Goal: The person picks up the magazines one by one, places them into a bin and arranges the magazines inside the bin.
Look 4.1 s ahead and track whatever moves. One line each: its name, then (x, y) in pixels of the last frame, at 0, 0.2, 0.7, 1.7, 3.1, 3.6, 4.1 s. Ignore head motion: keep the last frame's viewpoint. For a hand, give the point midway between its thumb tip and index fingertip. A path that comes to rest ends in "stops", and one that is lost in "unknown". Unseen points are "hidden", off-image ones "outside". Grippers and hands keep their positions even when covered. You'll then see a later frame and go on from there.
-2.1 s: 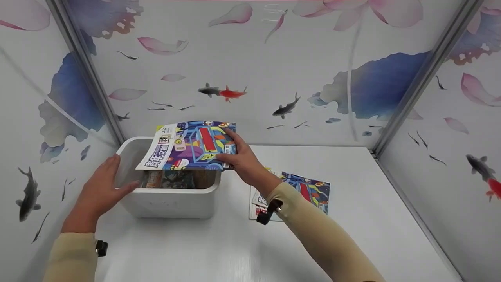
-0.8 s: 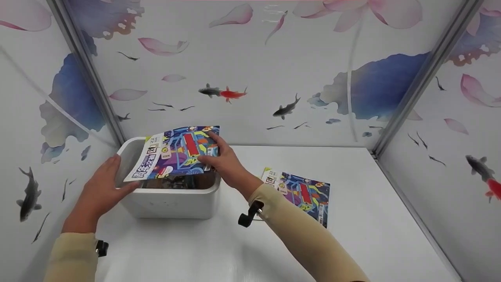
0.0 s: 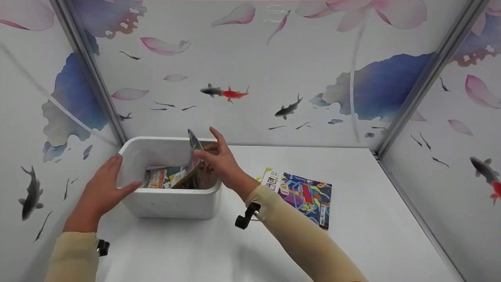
colorful dark blue magazine: (189, 166) (181, 181) stops
right hand: (207, 141) (210, 139) (220, 146) (297, 177) (330, 198) (324, 202) (323, 202)

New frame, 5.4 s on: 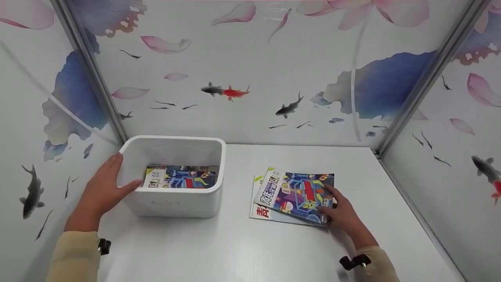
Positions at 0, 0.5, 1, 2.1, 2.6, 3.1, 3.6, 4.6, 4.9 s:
colorful dark blue magazine: (296, 196) (299, 192) (301, 185) (293, 171) (291, 163) (285, 159) (275, 155) (257, 150) (250, 148)
right hand: (324, 195) (328, 191) (332, 185) (329, 175) (328, 169) (324, 163) (314, 159) (297, 151) (291, 149)

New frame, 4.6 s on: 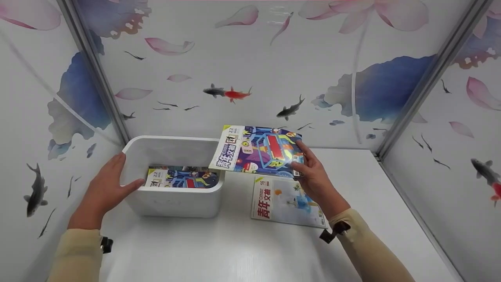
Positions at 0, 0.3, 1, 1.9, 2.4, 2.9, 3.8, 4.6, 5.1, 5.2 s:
colorful dark blue magazine: (258, 151) (251, 149) (235, 150) (211, 149) (203, 149) (191, 147) (178, 150) (176, 154) stops
right hand: (298, 152) (292, 150) (275, 149) (252, 147) (243, 146) (232, 145) (218, 144) (213, 143) (208, 142) (207, 142)

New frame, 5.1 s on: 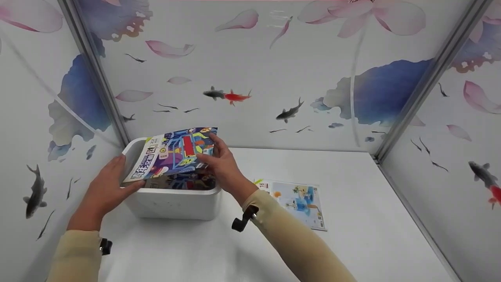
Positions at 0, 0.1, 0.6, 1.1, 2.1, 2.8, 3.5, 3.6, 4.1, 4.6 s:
colorful dark blue magazine: (173, 155) (172, 156) (186, 162) (181, 180) stops
right hand: (208, 144) (207, 144) (204, 143) (209, 146) (309, 194) (319, 205) (311, 208) stops

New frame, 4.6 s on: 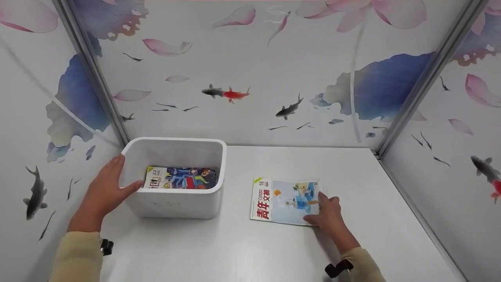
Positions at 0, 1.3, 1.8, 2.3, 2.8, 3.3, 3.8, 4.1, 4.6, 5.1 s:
light blue magazine with red title: (285, 201) (286, 202) (287, 198) (289, 193) (290, 184) (287, 177) (287, 170) (286, 167) (284, 162) (283, 158)
right hand: (315, 205) (314, 201) (316, 196) (320, 191) (322, 184) (321, 179) (321, 172) (320, 170) (319, 164) (318, 160)

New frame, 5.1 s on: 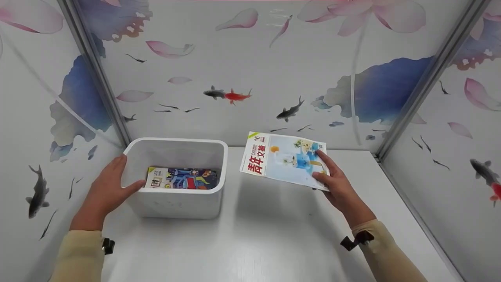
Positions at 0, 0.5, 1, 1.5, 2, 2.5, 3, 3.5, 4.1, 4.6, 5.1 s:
light blue magazine with red title: (284, 159) (280, 158) (272, 157) (263, 155) (253, 155) (243, 155) (238, 155) (230, 155) (220, 153) (210, 152) (199, 151)
right hand: (319, 162) (314, 160) (307, 158) (298, 156) (288, 155) (278, 155) (274, 155) (266, 154) (255, 153) (245, 151) (236, 150)

